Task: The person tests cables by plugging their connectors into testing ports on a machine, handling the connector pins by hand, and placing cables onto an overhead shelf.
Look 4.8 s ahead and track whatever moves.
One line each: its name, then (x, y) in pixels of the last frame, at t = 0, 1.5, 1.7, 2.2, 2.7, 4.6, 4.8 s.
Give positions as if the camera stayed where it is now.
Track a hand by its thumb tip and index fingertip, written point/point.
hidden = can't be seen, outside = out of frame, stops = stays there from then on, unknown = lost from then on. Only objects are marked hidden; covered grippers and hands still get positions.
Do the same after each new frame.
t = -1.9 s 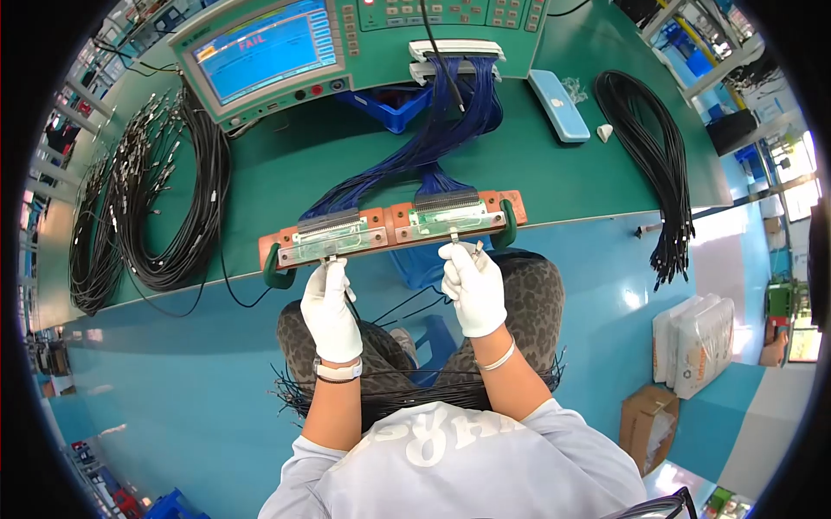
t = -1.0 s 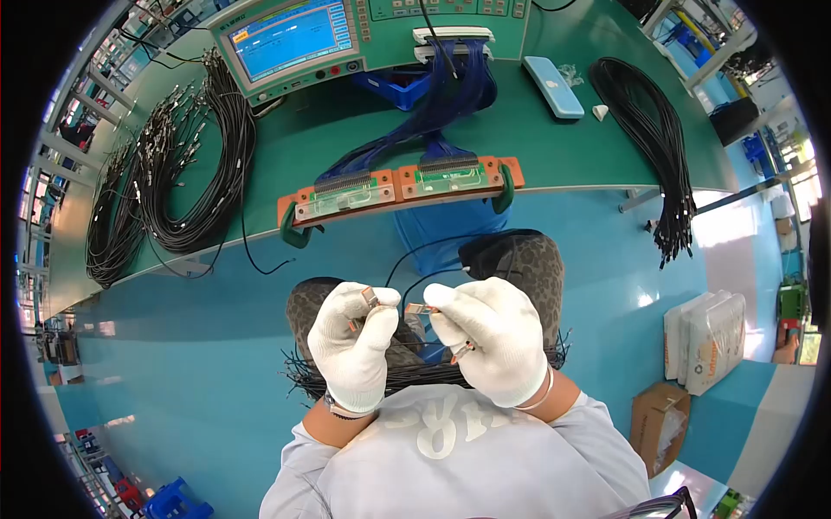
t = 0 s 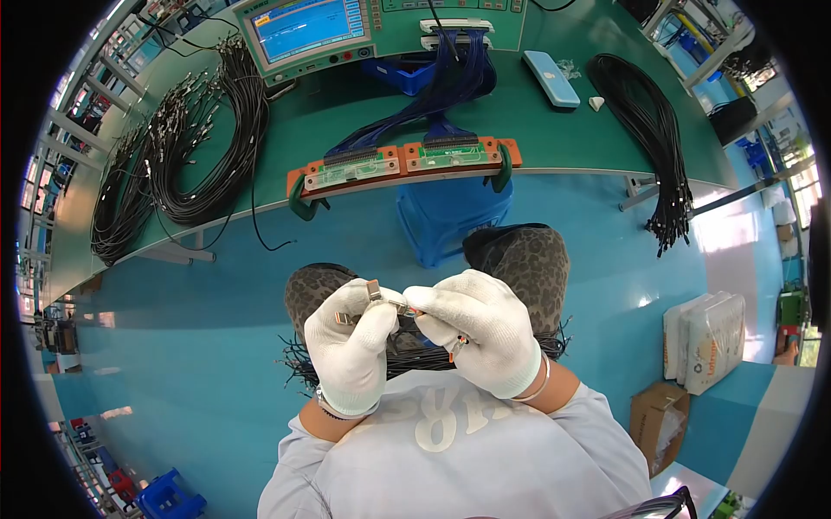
black cable with metal connectors: (405, 310) (430, 312) (430, 311) (626, 182) (653, 138) (692, 128) (692, 128)
black cable with metal connectors: hidden hidden hidden hidden hidden (545, 96) (420, 218)
left hand: (386, 316)/(385, 288) (430, 268)/(429, 252) (431, 257)/(433, 247) (338, 251)/(354, 255) (365, 248)/(378, 254) (228, 156)/(206, 127) (304, 182)/(299, 170)
right hand: (426, 322)/(409, 297) (450, 272)/(445, 259) (448, 271)/(445, 263) (718, 219)/(720, 206) (778, 241)/(786, 231) (701, 133)/(686, 106) (504, 150)/(483, 143)

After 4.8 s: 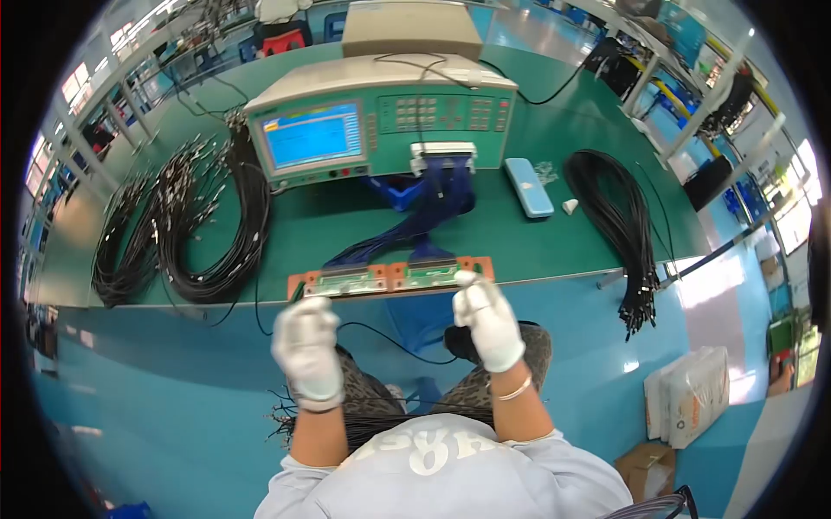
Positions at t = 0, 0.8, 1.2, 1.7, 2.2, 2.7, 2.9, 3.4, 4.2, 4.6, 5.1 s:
black cable with metal connectors: (403, 349) (410, 387) (409, 383) (410, 384) (409, 383) (417, 361) (415, 361) (411, 369) (401, 369) (401, 369) (403, 382)
left hand: (312, 315)/(308, 306) (347, 310)/(363, 316) (345, 308)/(360, 318) (344, 308)/(356, 318) (344, 307)/(356, 315) (344, 303)/(357, 310) (341, 301)/(354, 308) (340, 297)/(359, 301) (312, 337)/(324, 334) (332, 334)/(339, 325) (348, 310)/(357, 302)
right hand: (474, 286)/(458, 278) (440, 296)/(428, 306) (439, 297)/(428, 306) (441, 296)/(428, 303) (439, 288)/(425, 293) (441, 295)/(429, 298) (464, 302)/(455, 300) (487, 313)/(479, 310) (464, 322)/(461, 314) (460, 305)/(450, 299) (439, 299)/(426, 303)

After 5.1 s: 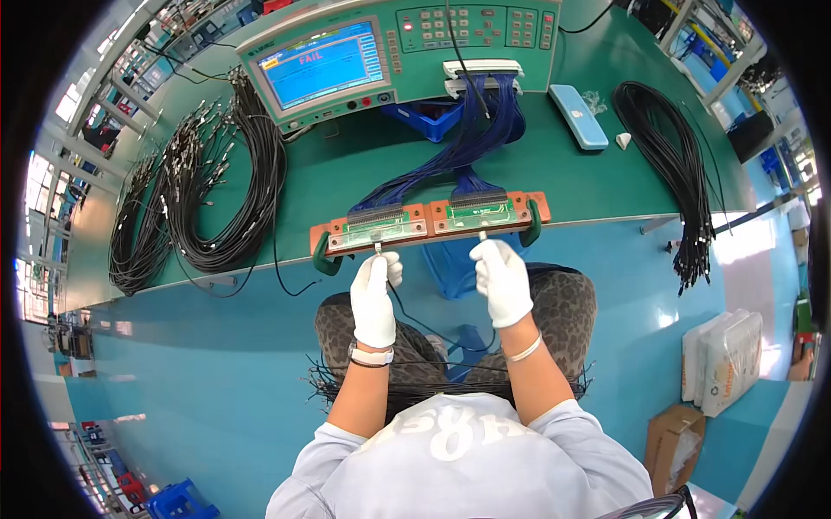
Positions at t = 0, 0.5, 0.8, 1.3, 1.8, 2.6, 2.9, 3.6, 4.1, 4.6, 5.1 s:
black cable with metal connectors: (448, 341) (463, 349) (401, 321) (470, 374) (469, 385) (454, 384) (454, 397) (457, 382) (457, 346) (446, 337) (446, 334)
left hand: (381, 261)/(392, 251) (424, 314)/(432, 305) (444, 349)/(446, 335) (455, 380)/(457, 363) (459, 393)/(465, 377) (444, 378)/(456, 366) (443, 385)/(450, 377) (427, 342)/(438, 329) (388, 272)/(400, 269) (386, 256)/(399, 258) (377, 253)/(390, 253)
right hand: (489, 243)/(473, 248) (481, 297)/(468, 285) (478, 336)/(472, 325) (484, 361)/(473, 359) (484, 388)/(470, 375) (465, 395)/(448, 372) (469, 390)/(457, 379) (469, 335)/(456, 330) (488, 240)/(478, 244) (490, 236)/(479, 239) (491, 233)/(479, 235)

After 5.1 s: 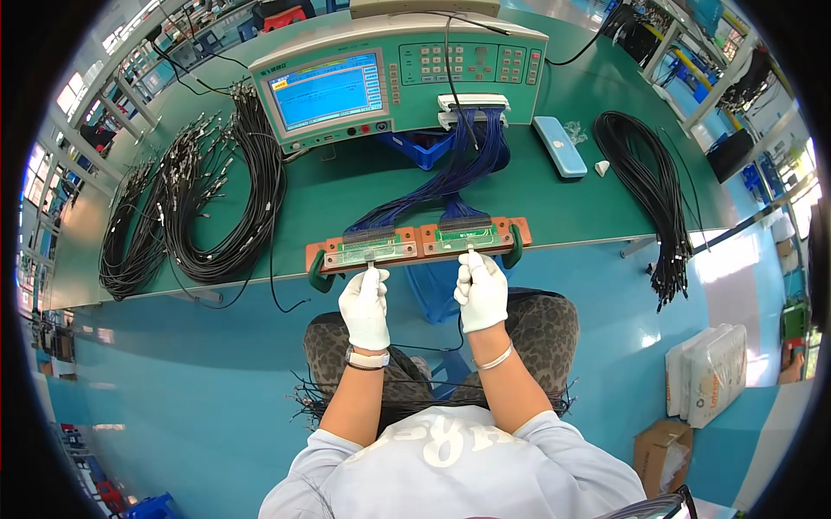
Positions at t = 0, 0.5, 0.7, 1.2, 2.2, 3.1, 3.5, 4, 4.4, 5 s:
black cable with metal connectors: (434, 349) (440, 352) (432, 331) (434, 354) (445, 394) (437, 345) outside (536, 36) (694, 143) (702, 198)
left hand: (371, 271)/(383, 272) (369, 269)/(383, 272) (372, 267)/(385, 270) (362, 288)/(370, 282) (435, 343)/(435, 338) (413, 335)/(416, 322) (383, 307)/(392, 309) (387, 308)/(395, 311) (391, 310)/(398, 314) (397, 312)/(403, 319)
right hand: (477, 254)/(465, 257) (477, 253)/(465, 259) (497, 272)/(488, 274) (490, 269)/(479, 271) (448, 345)/(446, 336) (503, 331)/(504, 320) unknown

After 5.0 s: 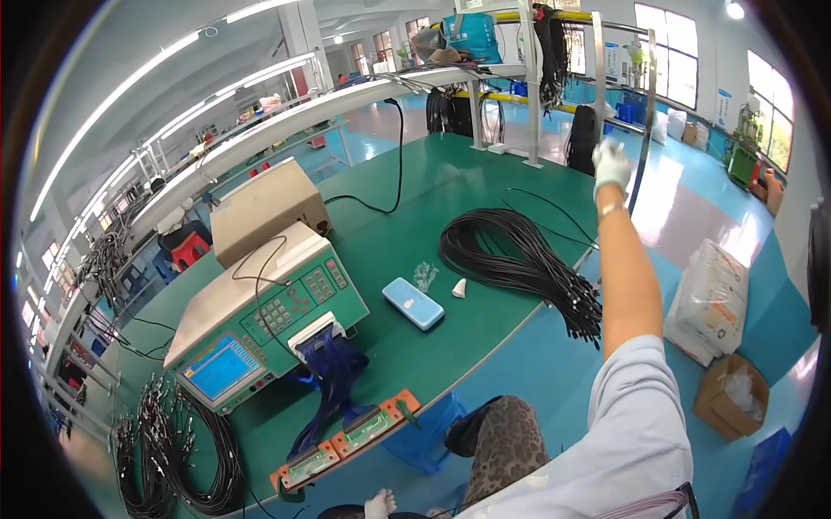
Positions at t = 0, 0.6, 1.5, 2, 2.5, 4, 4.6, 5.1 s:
right hand: (605, 141)/(602, 146) (569, 300)/(589, 301) outside outside outside outside outside unknown

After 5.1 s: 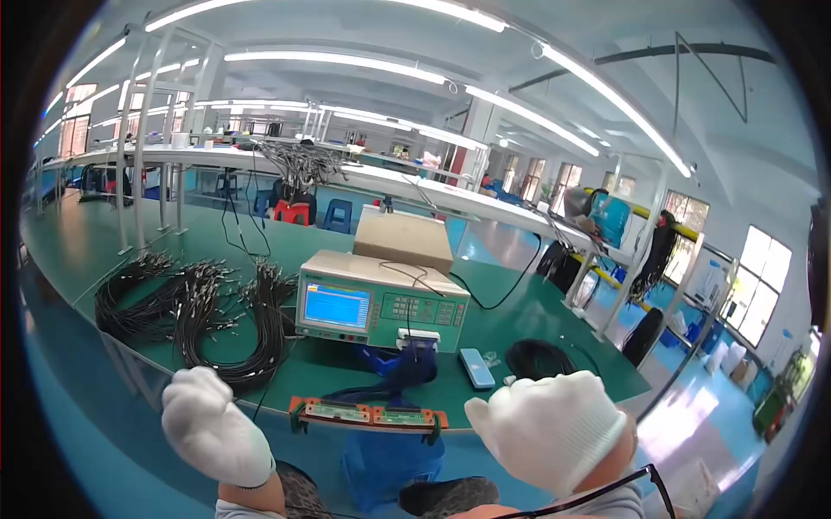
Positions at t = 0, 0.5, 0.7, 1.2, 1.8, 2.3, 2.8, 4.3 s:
black cable with metal connectors: hidden hidden hidden (416, 183) (421, 170) (378, 406) (416, 482) (373, 494)
left hand: (218, 449)/(226, 428) (302, 463)/(302, 459) (282, 435)/(281, 433) (237, 449)/(232, 445) (239, 339)/(215, 295) (386, 386)/(399, 378) (404, 431)/(405, 422) (342, 428)/(348, 431)
right hand: (504, 404)/(540, 407) (485, 393)/(521, 412) (469, 353)/(501, 371) (434, 195)/(442, 210) (445, 191)/(437, 191) (423, 386)/(412, 376) (412, 433)/(416, 414) (408, 430)/(402, 433)

